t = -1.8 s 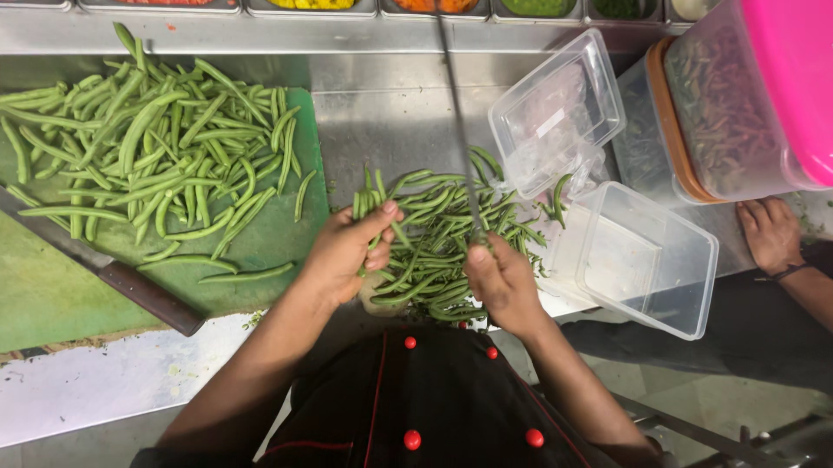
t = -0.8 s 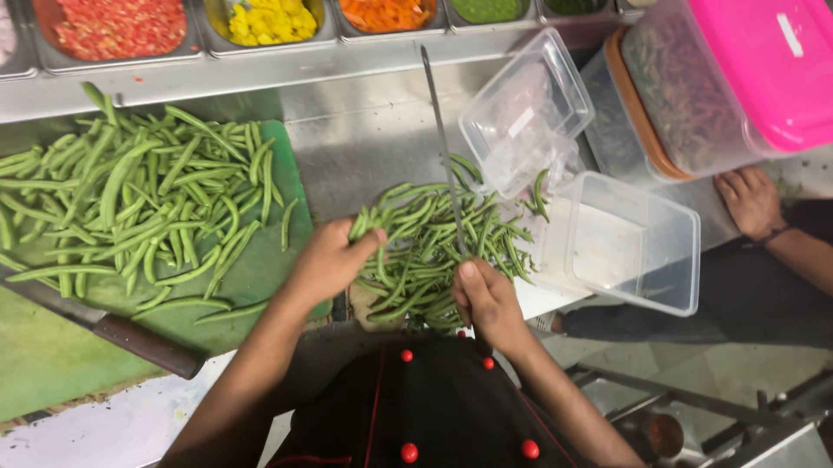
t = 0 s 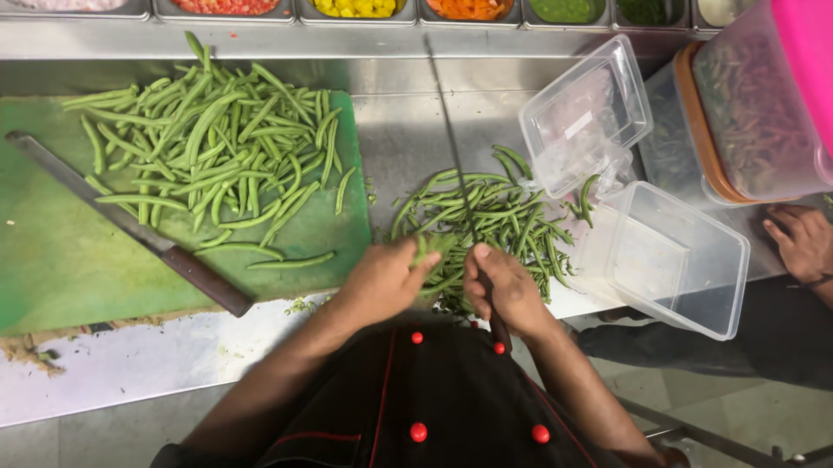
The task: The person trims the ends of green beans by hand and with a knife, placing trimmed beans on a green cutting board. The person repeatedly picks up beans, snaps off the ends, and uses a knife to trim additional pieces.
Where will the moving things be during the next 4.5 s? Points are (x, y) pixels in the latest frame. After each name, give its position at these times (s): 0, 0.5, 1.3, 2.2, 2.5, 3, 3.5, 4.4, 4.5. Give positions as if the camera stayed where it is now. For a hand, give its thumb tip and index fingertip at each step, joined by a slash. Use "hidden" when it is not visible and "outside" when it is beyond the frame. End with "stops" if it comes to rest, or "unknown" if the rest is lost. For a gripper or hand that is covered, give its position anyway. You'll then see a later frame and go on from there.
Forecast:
long knife with rounded tip: (463, 192) (375, 196) (473, 187) (471, 171) (447, 198) (441, 204) (419, 209) (456, 180) (459, 189)
handful of green beans: (429, 250) (398, 247) hidden hidden hidden hidden hidden hidden hidden
handful of green beans: hidden hidden hidden (382, 189) (444, 247) (406, 241) (415, 241) (430, 241) (416, 240)
left hand: (435, 255)/(429, 251) (403, 225)/(415, 228) (301, 144)/(284, 145) (386, 208)/(378, 188) (440, 260)/(436, 249) (412, 236)/(416, 237) (411, 178)/(409, 175) (445, 237)/(446, 229) (430, 225)/(437, 226)
right hand: (482, 249)/(475, 277) (430, 275)/(434, 271) (489, 245)/(501, 253) (481, 232)/(496, 245) (474, 251)/(471, 274) (472, 268)/(473, 290) (461, 282)/(465, 295) (482, 271)/(476, 294) (475, 281)/(473, 292)

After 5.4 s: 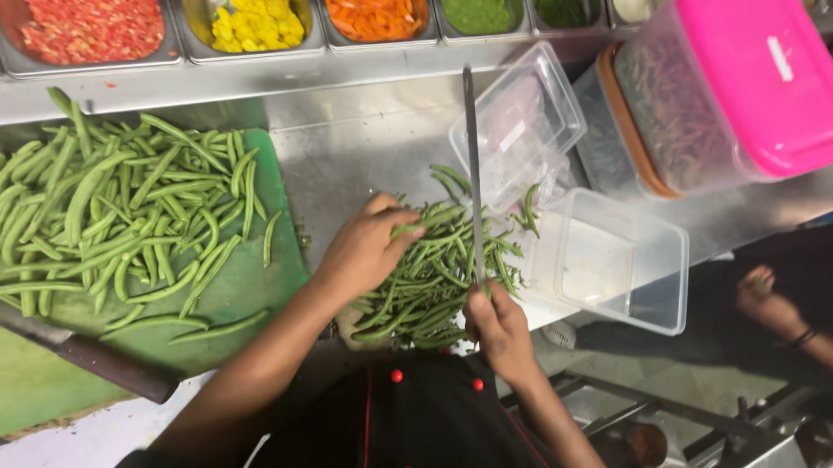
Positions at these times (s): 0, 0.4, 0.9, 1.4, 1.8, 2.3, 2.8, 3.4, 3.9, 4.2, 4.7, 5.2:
long knife with rounded tip: (476, 205) (430, 215) (322, 273) (311, 299) (445, 216) (465, 222) (452, 207) (369, 260) (470, 210) (436, 212) (410, 216) (437, 203)
handful of green beans: (406, 230) (391, 236) (371, 245) (382, 255) (405, 211) (414, 248) (354, 236) (355, 214) (401, 170) (398, 252) (405, 276) (414, 274)
left hand: (417, 233)/(416, 220) (376, 282)/(386, 265) (374, 231)/(378, 238) (384, 227)/(389, 233) (402, 220)/(396, 212) (409, 257)/(405, 247) (369, 239)/(378, 242) (370, 223)/(356, 200) (408, 179)/(393, 188) (416, 268)/(417, 257) (417, 288)/(410, 273) (428, 284)/(417, 265)
right hand: (475, 296)/(468, 308) (451, 287)/(440, 319) (402, 332)/(412, 310) (398, 339)/(409, 316) (455, 299)/(457, 304) (474, 266)/(458, 289) (457, 274)/(446, 298) (422, 325)/(429, 327) (471, 286)/(463, 303) (442, 272)/(438, 291) (431, 271)/(425, 300) (452, 264)/(431, 291)

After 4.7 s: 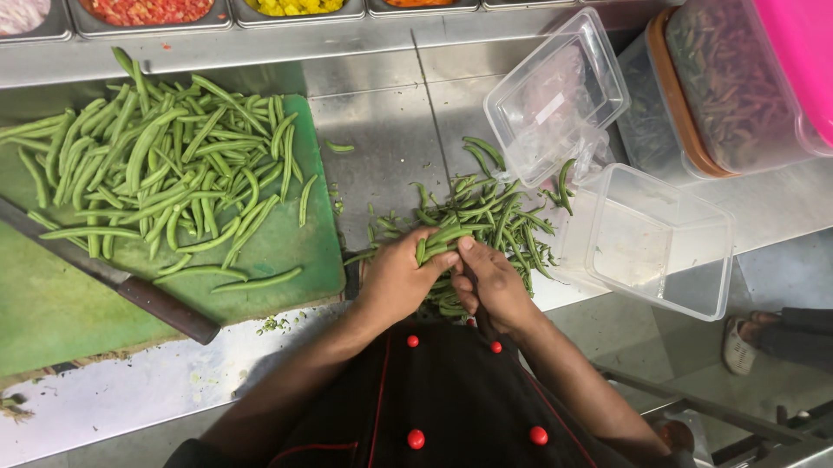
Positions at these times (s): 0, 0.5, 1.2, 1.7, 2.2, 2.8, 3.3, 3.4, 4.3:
long knife with rounded tip: (449, 185) (476, 172) (375, 203) (376, 236) (419, 204) (443, 191) (427, 189) (424, 193) (417, 193)
handful of green beans: (441, 242) (451, 240) (393, 248) (299, 161) (64, 115) hidden hidden hidden hidden
short green bean piece: (338, 147) (338, 147) (338, 147) (338, 147) (338, 147) (335, 137) (433, 268) (436, 274) (396, 240)
left hand: (453, 253)/(446, 239) (464, 250)/(453, 232) (403, 219)/(404, 229) (319, 171)/(303, 173) (110, 100)/(104, 101) (331, 151)/(332, 149) (437, 272)/(443, 260) (437, 278)/(442, 263) (403, 249)/(413, 240)
right hand: (467, 239)/(459, 268) (488, 233)/(466, 259) (423, 302)/(441, 272) (426, 283)/(434, 266) (447, 273)/(461, 274) (485, 236)/(479, 261) (449, 262)/(450, 276) (450, 268)/(451, 283) (445, 280)/(452, 283)

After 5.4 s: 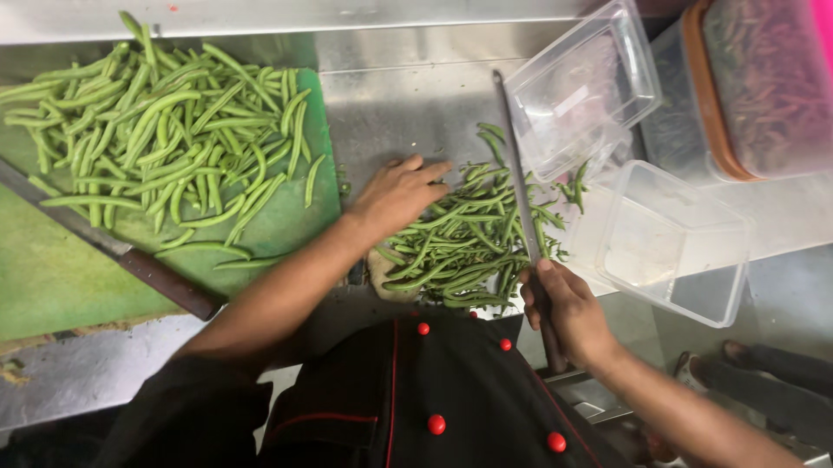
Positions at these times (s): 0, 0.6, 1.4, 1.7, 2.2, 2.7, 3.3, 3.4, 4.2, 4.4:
long knife with rounded tip: (527, 221) (431, 188) (448, 203) (498, 187) (457, 173) (446, 183) (539, 179) (550, 181) hidden hidden
handful of green beans: hidden (437, 262) (435, 226) (446, 223) (456, 242) (430, 248) (483, 206) (486, 184) (461, 249) (459, 248)
left hand: (418, 197)/(442, 188) (441, 266)/(446, 251) (441, 228)/(445, 226) (448, 224)/(443, 209) (446, 250)/(451, 243) (412, 215)/(421, 225) (487, 214)/(482, 200) (484, 189)/(474, 186) (475, 255)/(484, 253) (457, 257)/(468, 246)
right hand: (543, 260)/(522, 280) (450, 260)/(452, 274) (469, 283)/(475, 290) (500, 268)/(496, 282) (469, 246)/(467, 266) (456, 275)/(460, 273) (521, 273)/(510, 282) (526, 271)/(515, 279) (495, 265)/(489, 262) (489, 263)/(477, 260)

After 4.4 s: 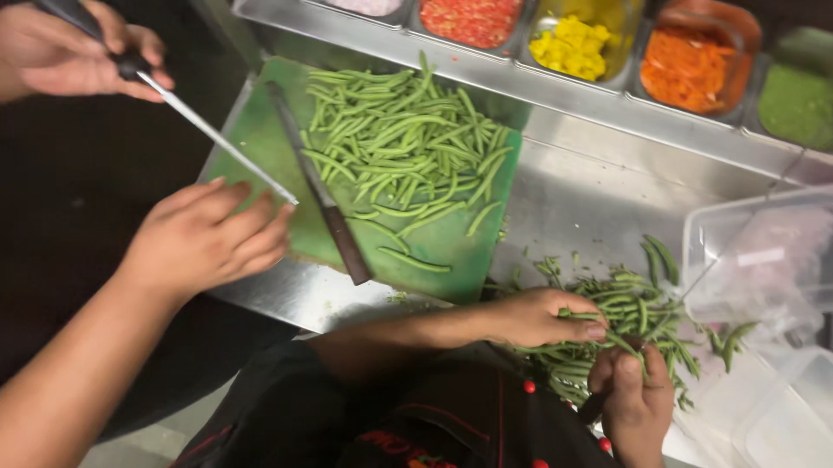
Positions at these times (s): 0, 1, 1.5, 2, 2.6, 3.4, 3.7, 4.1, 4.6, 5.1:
long knife with rounded tip: hidden (676, 303) (681, 302) (701, 321) (626, 278) (653, 239) (678, 247) (713, 257) (707, 251) (706, 277)
handful of green beans: (599, 328) (605, 343) (621, 341) (562, 252) (591, 329) (497, 296) (513, 357) (558, 335) (606, 311) (614, 314)
left hand: (596, 334)/(606, 330) (607, 357)/(607, 342) (612, 343)/(619, 331) (569, 257)/(569, 267) (607, 329)/(596, 340) (489, 303)/(478, 308) (499, 361)/(482, 351) (581, 337)/(574, 334) (584, 330)/(589, 325) (627, 327)/(608, 320)
right hand: (626, 356)/(610, 348) (646, 383)/(619, 392) (651, 379)/(624, 395) (672, 383)/(644, 391) (604, 374)/(592, 362) (628, 357)/(597, 371) (635, 359)/(602, 367) (678, 358)/(639, 358) (675, 353)/(634, 360) (675, 355)/(637, 373)

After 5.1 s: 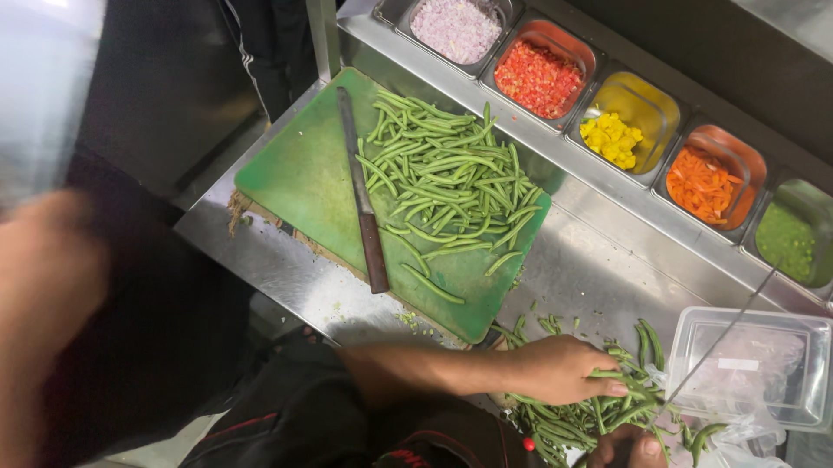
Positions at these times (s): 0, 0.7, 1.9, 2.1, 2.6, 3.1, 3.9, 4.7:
long knife with rounded tip: (696, 367) (720, 380) (596, 326) (673, 372) (733, 439) (664, 355) (624, 321) (613, 305)
handful of green beans: (614, 377) (622, 383) (507, 223) hidden hidden hidden hidden hidden
handful of green beans: hidden hidden hidden hidden hidden (586, 342) (591, 358) (577, 362)
left hand: (626, 392)/(605, 381) (623, 387)/(617, 385) (524, 237)/(507, 221) (509, 270)/(508, 215) (635, 326)/(643, 331) (583, 345)/(585, 335) (577, 343)/(584, 344) (568, 359)/(586, 351)
right hand: (651, 432)/(610, 441) (704, 440)/(646, 430) (586, 423)/(587, 428) (636, 441)/(622, 451) outside (625, 411)/(611, 427) (600, 379)/(590, 393) (596, 379)/(580, 398)

